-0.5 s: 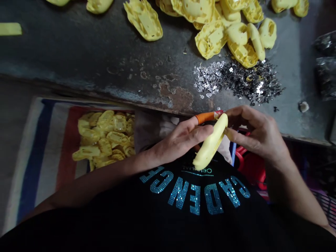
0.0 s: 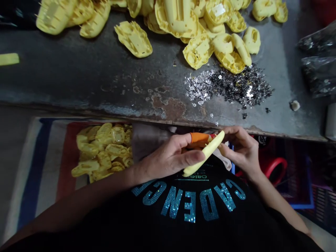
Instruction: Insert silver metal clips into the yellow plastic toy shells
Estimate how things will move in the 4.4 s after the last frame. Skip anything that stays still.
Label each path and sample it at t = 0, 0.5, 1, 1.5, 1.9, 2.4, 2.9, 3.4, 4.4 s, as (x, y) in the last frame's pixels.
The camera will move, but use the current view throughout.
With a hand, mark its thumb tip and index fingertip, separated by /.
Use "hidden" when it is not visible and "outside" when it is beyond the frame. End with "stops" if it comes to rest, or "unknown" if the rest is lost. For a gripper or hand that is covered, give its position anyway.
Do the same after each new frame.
yellow plastic toy shell: (205, 153) (181, 127) (191, 133) (196, 142) (198, 144) (198, 142) (197, 143) (194, 144) (194, 125)
left hand: (202, 152)/(213, 139) (175, 147)/(182, 110) (184, 128)/(198, 118) (187, 128)/(212, 127) (190, 133)/(210, 125) (187, 133)/(207, 123) (186, 135)/(207, 123) (192, 145)/(194, 137) (188, 118)/(199, 114)
right hand: (214, 145)/(220, 135) (215, 128)/(213, 129) (220, 128)/(219, 129) (210, 131)/(213, 135) (208, 130)/(211, 138) (211, 132)/(204, 132) (211, 135)/(201, 132) (200, 140)/(199, 119) (234, 110)/(230, 111)

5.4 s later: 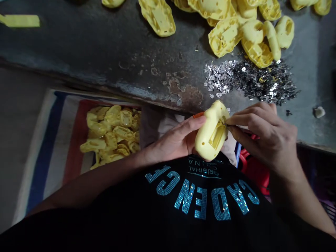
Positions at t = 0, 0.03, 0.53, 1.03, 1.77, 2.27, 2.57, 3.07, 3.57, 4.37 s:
yellow plastic toy shell: (212, 131) (212, 131) (211, 130) (215, 131) (116, 128) hidden hidden hidden hidden hidden
yellow plastic toy shell: (224, 36) (224, 36) (224, 36) (224, 36) (224, 36) (252, 22) (237, 95) (224, 108) (202, 118) (212, 125)
left hand: (208, 114)/(222, 118) (208, 114)/(223, 117) (204, 113)/(223, 117) (214, 144)/(217, 110) (122, 134)/(127, 119) unknown
right hand: (228, 126)/(223, 126) (227, 126)/(222, 126) (226, 128)/(215, 124) (215, 130)/(219, 105) (201, 68)/(204, 54) (247, 34)/(247, 21) (246, 100)/(236, 96) (230, 141)/(223, 134) (268, 124)/(265, 122) (262, 117)/(260, 116)

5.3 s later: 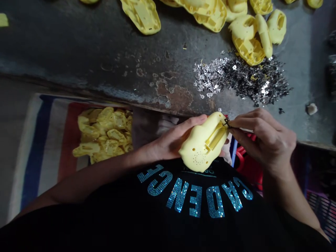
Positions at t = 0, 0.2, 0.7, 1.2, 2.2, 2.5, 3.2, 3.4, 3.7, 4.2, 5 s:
yellow plastic toy shell: (204, 142) (204, 143) (204, 143) (206, 145) (150, 121) (134, 87) (162, 103) (166, 106) (175, 113) (187, 131) (193, 133)
small silver metal clip: (227, 122) (225, 123) (226, 126) (211, 126) (177, 127) (158, 116) (174, 124) (175, 126) (180, 132) hidden hidden
left hand: (212, 113)/(229, 124) (215, 117)/(231, 124) (213, 115)/(228, 122) (212, 125)/(219, 117) (164, 148)/(168, 97) (134, 98)/(156, 74) (155, 103)/(178, 91) (156, 104)/(180, 93) (163, 109)/(193, 102) (177, 116)/(211, 117) (186, 124)/(208, 114)
right hand: (230, 129)/(227, 127) (228, 131)/(224, 128) (230, 131)/(226, 128) (219, 133)/(221, 123) (187, 124)/(187, 123) (207, 99)/(203, 100) (208, 114)/(204, 111) (208, 122)/(204, 120) (207, 122)/(208, 121) (202, 122)/(200, 121) (211, 120)/(211, 123)

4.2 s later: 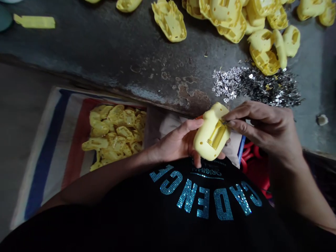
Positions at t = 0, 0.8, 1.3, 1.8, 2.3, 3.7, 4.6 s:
yellow plastic toy shell: (212, 132) (217, 133) (216, 134) (221, 136) (225, 133) (213, 120) (217, 124)
left hand: (205, 118)/(228, 121) (212, 125)/(226, 118) (210, 121)/(229, 119) (220, 134)/(224, 113) (224, 136)/(223, 134) (205, 108)/(221, 106) (216, 111)/(229, 115)
right hand: (226, 125)/(225, 123) (231, 123)/(234, 126) (232, 128)/(220, 126) (228, 133)/(227, 110) (230, 130)/(241, 107) (254, 106)/(250, 108) (256, 117)/(254, 117)

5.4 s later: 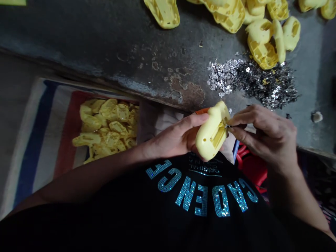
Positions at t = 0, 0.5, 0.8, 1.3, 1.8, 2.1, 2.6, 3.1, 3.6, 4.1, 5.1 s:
yellow plastic toy shell: (213, 131) (213, 130) (212, 131) (211, 133) (212, 137) (215, 138) (218, 139) (217, 136) (214, 138) (218, 141) (212, 136)
small silver metal clip: (227, 125) (222, 124) (226, 124) (223, 126) (224, 128) (230, 133) (231, 135) (231, 131) (224, 131) (224, 130) (224, 128)
left hand: (210, 112)/(229, 114) (208, 112)/(229, 116) (207, 111)/(226, 113) (204, 117)/(227, 113) (204, 121)/(228, 117) (210, 132)/(221, 114) (210, 135)/(220, 119) (210, 129)/(220, 114) (209, 130)/(220, 115) (214, 152)/(220, 115) (204, 124)/(220, 113)
right hand: (228, 129)/(224, 128) (226, 131)/(213, 128) (232, 130)/(223, 127) (232, 134)/(222, 126) (230, 142)/(224, 135) (231, 137)/(232, 138) (232, 136)/(237, 144) (235, 133)/(238, 138) (233, 137)/(224, 136) (222, 137)/(228, 140) (233, 134)/(226, 133)

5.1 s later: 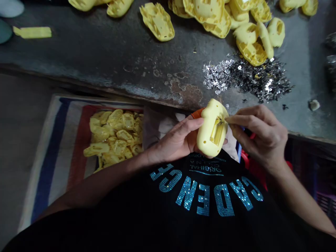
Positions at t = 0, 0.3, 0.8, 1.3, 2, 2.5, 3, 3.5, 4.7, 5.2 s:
yellow plastic toy shell: (212, 128) (214, 129) (217, 130) (215, 129) (216, 132) (217, 132) (217, 131) (215, 129) (197, 132) hidden
small silver metal clip: (222, 120) (220, 122) (222, 123) (224, 123) (227, 125) (230, 127) (227, 123) (224, 122) hidden hidden
left hand: (203, 116)/(218, 108) (205, 119)/(220, 110) (213, 133)/(216, 108) (211, 122)/(215, 110) (213, 123)/(221, 114) (213, 123)/(223, 113) (213, 120)/(222, 117) (207, 114)/(224, 111) (190, 142)/(200, 124) unknown
right hand: (231, 125)/(224, 123) (226, 132)/(218, 128) (225, 129)/(226, 129) (226, 126)/(230, 128) (230, 127)/(233, 129) (234, 125)/(237, 128) (228, 124)/(233, 125) (234, 127)/(225, 125) (205, 125)/(204, 101) (218, 73)/(222, 61)

